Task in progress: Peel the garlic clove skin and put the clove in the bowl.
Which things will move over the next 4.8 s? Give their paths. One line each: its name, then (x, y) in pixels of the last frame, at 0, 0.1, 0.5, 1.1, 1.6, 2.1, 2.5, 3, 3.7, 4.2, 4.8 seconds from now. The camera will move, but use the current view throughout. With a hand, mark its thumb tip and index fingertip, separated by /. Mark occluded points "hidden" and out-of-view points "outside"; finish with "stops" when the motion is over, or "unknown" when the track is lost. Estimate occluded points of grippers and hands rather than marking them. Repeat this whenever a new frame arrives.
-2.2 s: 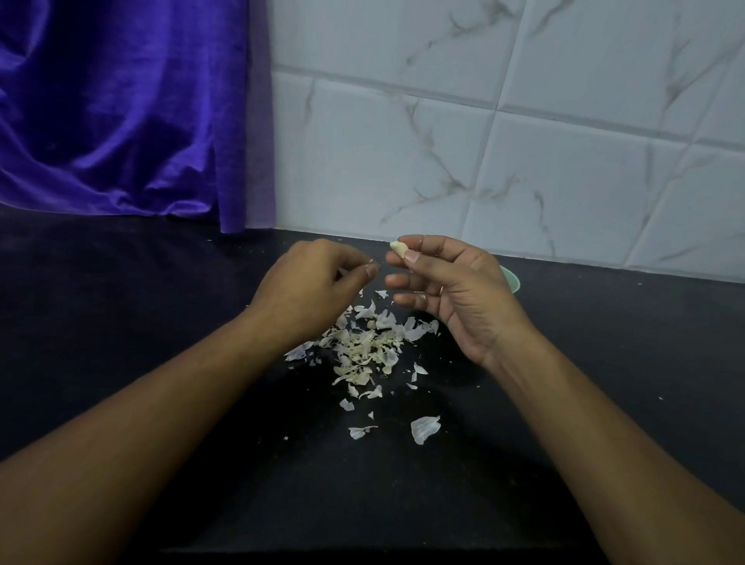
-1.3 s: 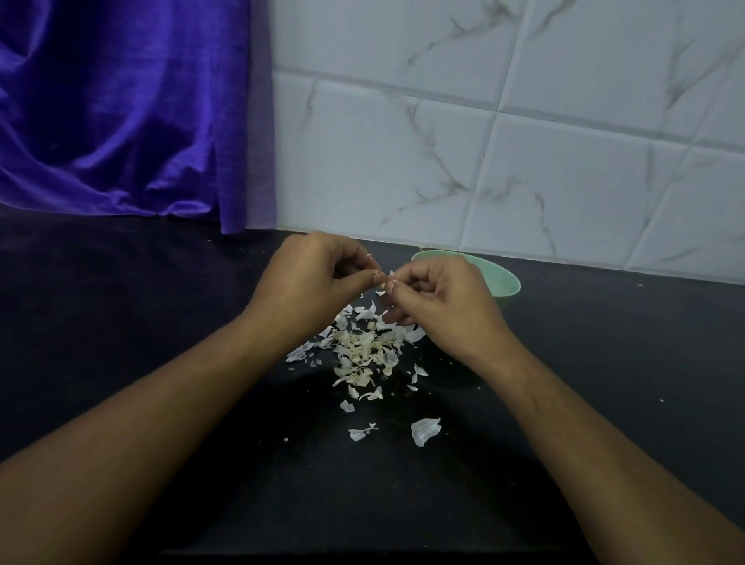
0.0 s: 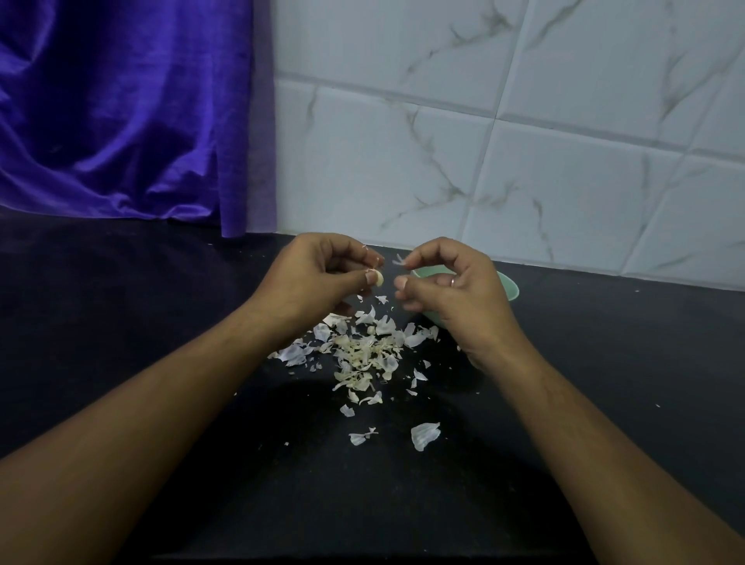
garlic clove: (376, 277) (373, 275) (369, 268) (377, 267) (383, 266) (398, 251) (448, 237) hidden hidden hidden hidden
left hand: (376, 278)/(379, 265) (374, 277)/(376, 264) (369, 268)/(369, 256) (374, 269)/(370, 259) (382, 262)/(375, 269) (367, 260)/(369, 286) (379, 290)/(350, 296) (357, 289)/(359, 292) (352, 329)/(354, 327) (357, 314)/(355, 315) (356, 330)/(358, 322)
right hand: (398, 280)/(407, 273) (398, 289)/(405, 269) (394, 273)/(399, 286) (392, 277)/(393, 258) (396, 274)/(391, 265) (400, 262)/(396, 259) (454, 244)/(451, 239) (472, 243)/(458, 233) (376, 341)/(376, 340) (391, 322)/(391, 323) (362, 336)/(366, 335)

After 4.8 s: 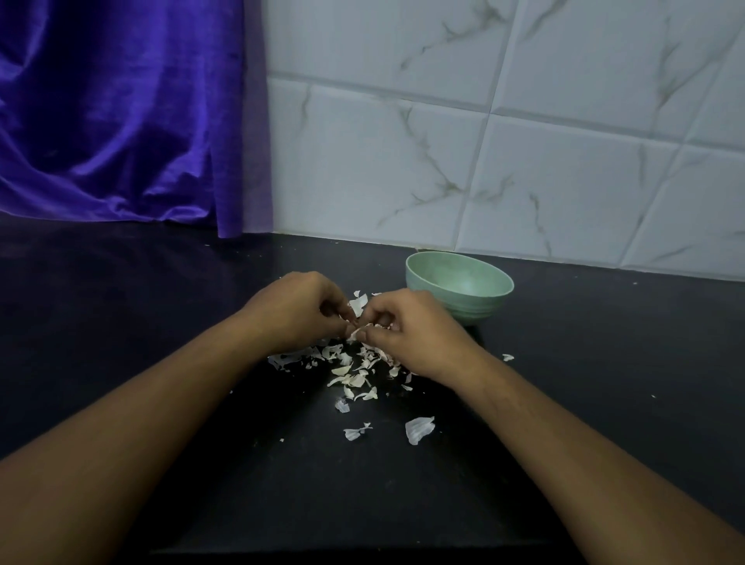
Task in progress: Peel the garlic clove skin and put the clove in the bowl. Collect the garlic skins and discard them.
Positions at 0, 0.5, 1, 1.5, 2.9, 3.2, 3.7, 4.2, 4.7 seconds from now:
bunch of papery garlic skins: (355, 352) (364, 342) (362, 339) (366, 344) (367, 365) (341, 367) (344, 357) (362, 382) (356, 391)
left hand: (352, 327)/(354, 319) (343, 297)/(360, 293) (348, 287)/(348, 296) (362, 313)/(367, 312) (351, 315)/(350, 327) (315, 276)/(328, 291) (308, 264)/(323, 275) (338, 293)/(357, 308) (319, 260)/(351, 285)
right hand: (358, 333)/(361, 332) (381, 303)/(385, 313) (391, 306)/(381, 305) (410, 333)/(402, 320) (411, 326)/(398, 351) (363, 322)/(383, 335) (343, 256)/(324, 298) (452, 308)/(418, 335) (322, 452)/(365, 313)

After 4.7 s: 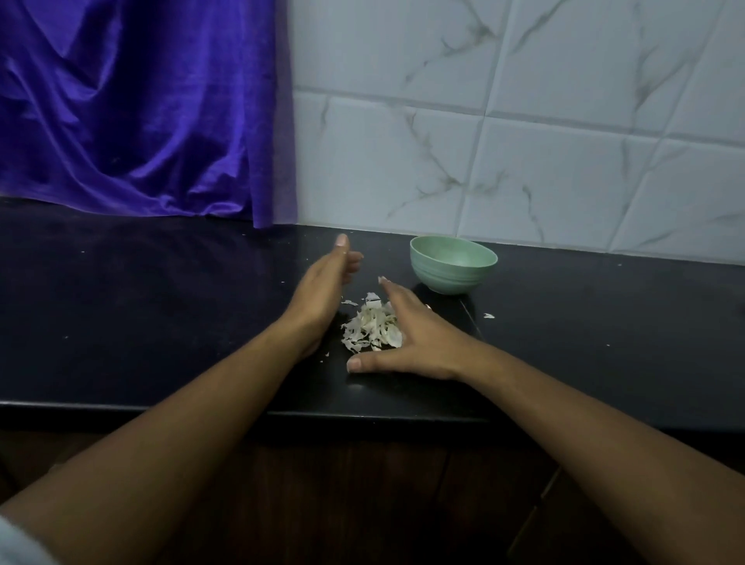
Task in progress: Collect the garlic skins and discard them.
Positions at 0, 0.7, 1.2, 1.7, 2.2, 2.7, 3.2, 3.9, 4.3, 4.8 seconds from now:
bunch of papery garlic skins: (372, 326) (341, 307) (400, 284) (585, 365) outside outside outside stops
left hand: (343, 238)/(367, 258) (328, 241)/(350, 263) (337, 240)/(362, 259) (588, 319)/(617, 326) outside outside outside outside unknown
right hand: (349, 367)/(378, 279) (340, 312)/(355, 312) (396, 249)/(397, 284) (618, 328)/(600, 339) outside outside outside outside unknown

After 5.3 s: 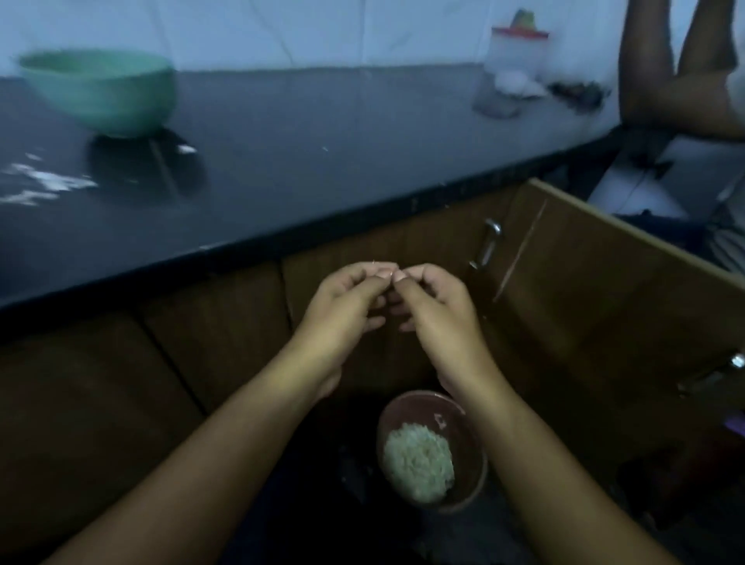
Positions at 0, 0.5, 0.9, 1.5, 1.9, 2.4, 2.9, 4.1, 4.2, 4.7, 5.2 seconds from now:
small garlic skin scraps: (47, 182) (47, 182) (47, 182) (47, 182) (35, 192) (21, 196) outside outside outside outside outside
left hand: (388, 274)/(403, 268) outside outside outside outside outside outside outside outside outside outside
right hand: (397, 279)/(388, 290) outside (24, 74)/(35, 112) outside outside (16, 36)/outside outside outside outside outside outside

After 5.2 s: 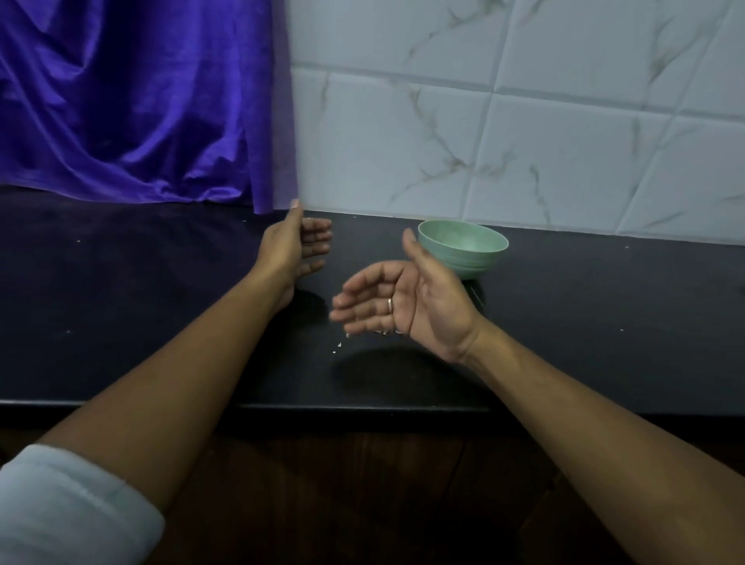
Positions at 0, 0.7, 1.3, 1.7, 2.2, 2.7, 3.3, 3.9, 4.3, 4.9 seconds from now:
small garlic skin scraps: (387, 315) (381, 312) (376, 310) (374, 311) (374, 312) (376, 317) (368, 291) (360, 268) (332, 282) (332, 283)
left hand: (298, 202)/(333, 227) (340, 218)/(362, 250) (377, 231)/(394, 249) (328, 217)/(353, 238) (338, 218)/(362, 240) (351, 222)/(379, 243) (316, 220)/(347, 241) (315, 251)/(355, 260) (322, 266)/(342, 253) (319, 264)/(350, 250)
right hand: (399, 234)/(343, 293) (458, 240)/(409, 261) (461, 227)/(417, 253) (393, 226)/(353, 270) (394, 231)/(354, 276) (408, 269)/(394, 278) (337, 303)/(357, 294) (342, 245)/(353, 257) (315, 246)/(321, 274) (323, 261)/(331, 265)

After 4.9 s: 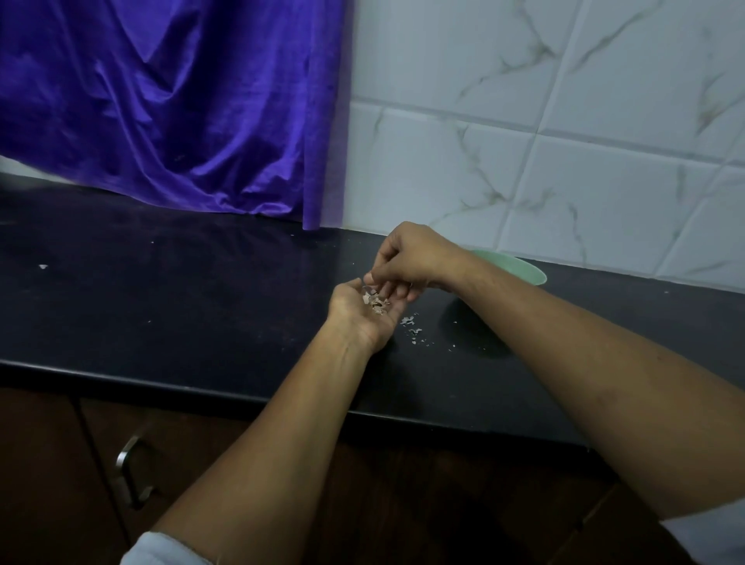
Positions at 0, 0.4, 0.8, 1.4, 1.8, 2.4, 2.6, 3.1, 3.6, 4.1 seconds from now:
small garlic skin scraps: (375, 301) (376, 304) (369, 302) (341, 286) stops
left hand: (366, 282)/(395, 271) (382, 280)/(402, 267) (368, 277)/(393, 268) (340, 263)/(366, 256) stops
right hand: (372, 279)/(378, 284) (373, 270)/(379, 279) (440, 247)/(421, 275) (392, 324)/(414, 291) (409, 316)/(396, 309) (419, 349)/(447, 313) (397, 343)/(414, 307) (411, 330)/(412, 305) (424, 347)/(454, 311) (406, 344)/(426, 302)

